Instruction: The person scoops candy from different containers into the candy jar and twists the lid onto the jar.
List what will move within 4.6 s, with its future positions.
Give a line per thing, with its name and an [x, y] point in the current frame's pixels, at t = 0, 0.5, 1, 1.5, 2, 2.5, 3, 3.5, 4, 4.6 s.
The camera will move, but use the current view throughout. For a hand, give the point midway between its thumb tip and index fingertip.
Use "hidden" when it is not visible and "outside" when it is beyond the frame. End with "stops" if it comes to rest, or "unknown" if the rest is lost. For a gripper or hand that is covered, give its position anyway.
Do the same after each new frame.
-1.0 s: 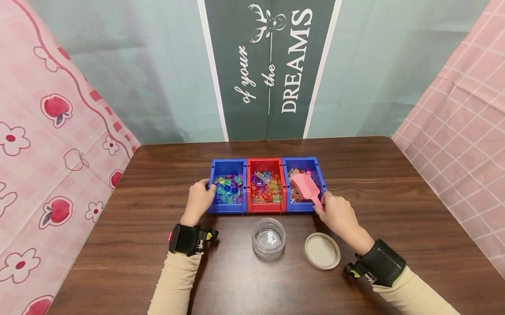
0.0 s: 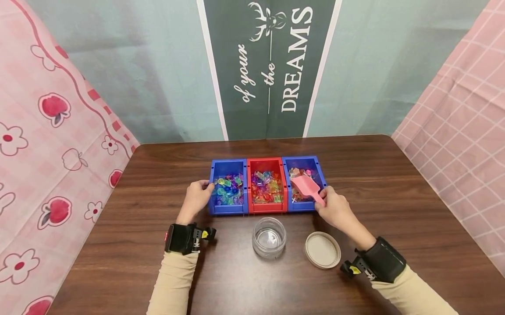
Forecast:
right hand: [326, 203] [326, 199] [327, 191] [331, 184] [332, 186] [331, 188] [328, 179] [322, 182] [324, 191] [329, 197]

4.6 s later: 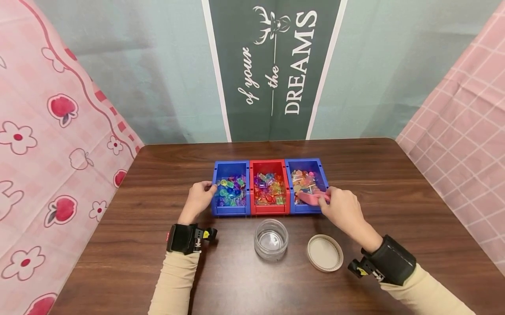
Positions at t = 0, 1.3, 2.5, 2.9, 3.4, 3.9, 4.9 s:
right hand: [332, 200] [328, 205] [331, 203] [333, 204] [334, 203] [335, 203] [337, 211]

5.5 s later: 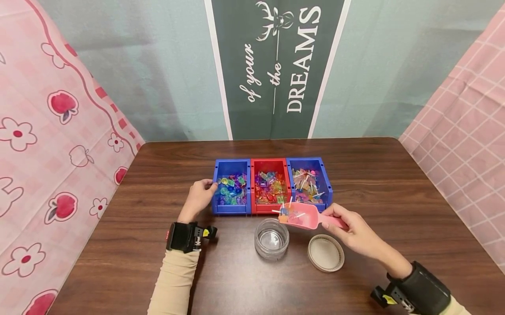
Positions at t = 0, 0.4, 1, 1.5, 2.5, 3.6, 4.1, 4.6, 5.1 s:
pink plastic scoop: [307, 217] [304, 229] [302, 228] [300, 225] [299, 225] [310, 211] [316, 200] [314, 195] [310, 194]
right hand: [329, 226] [326, 234] [324, 234] [321, 231] [321, 228] [332, 213] [338, 198] [336, 193] [330, 189]

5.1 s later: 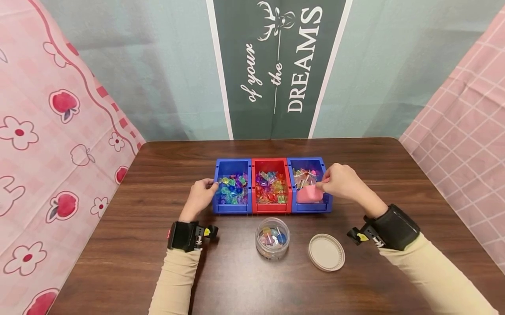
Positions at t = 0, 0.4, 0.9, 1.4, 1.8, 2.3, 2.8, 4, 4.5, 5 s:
right hand: [331, 189] [325, 191] [325, 195] [326, 198] [328, 202] [328, 205] [327, 204] [336, 206] stops

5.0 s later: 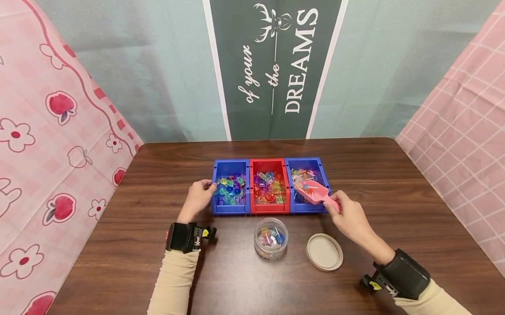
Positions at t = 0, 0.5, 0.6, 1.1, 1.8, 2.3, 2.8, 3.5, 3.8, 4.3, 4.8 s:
pink plastic scoop: [316, 192] [319, 191] [318, 191] [307, 206] [301, 228] [300, 230] [298, 229] [299, 227] [299, 227] [299, 227] [306, 220]
right hand: [335, 205] [340, 203] [340, 204] [332, 218] [326, 235] [323, 237] [321, 235] [319, 231] [319, 232] [321, 233] [326, 224]

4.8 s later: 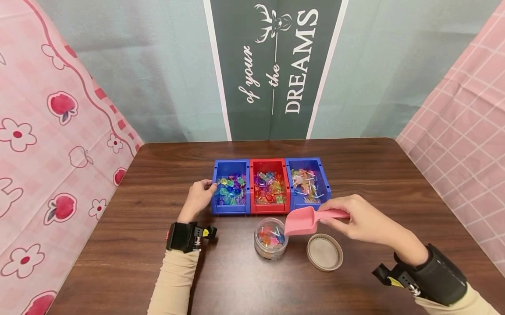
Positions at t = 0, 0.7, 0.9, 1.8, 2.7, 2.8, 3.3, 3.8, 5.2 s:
pink plastic scoop: [306, 220] [319, 198] [318, 195] [316, 192] [314, 193] [314, 193] [312, 194] [309, 193] [307, 195]
right hand: [326, 224] [339, 196] [340, 193] [326, 182] [324, 185] [325, 186] [326, 190] stops

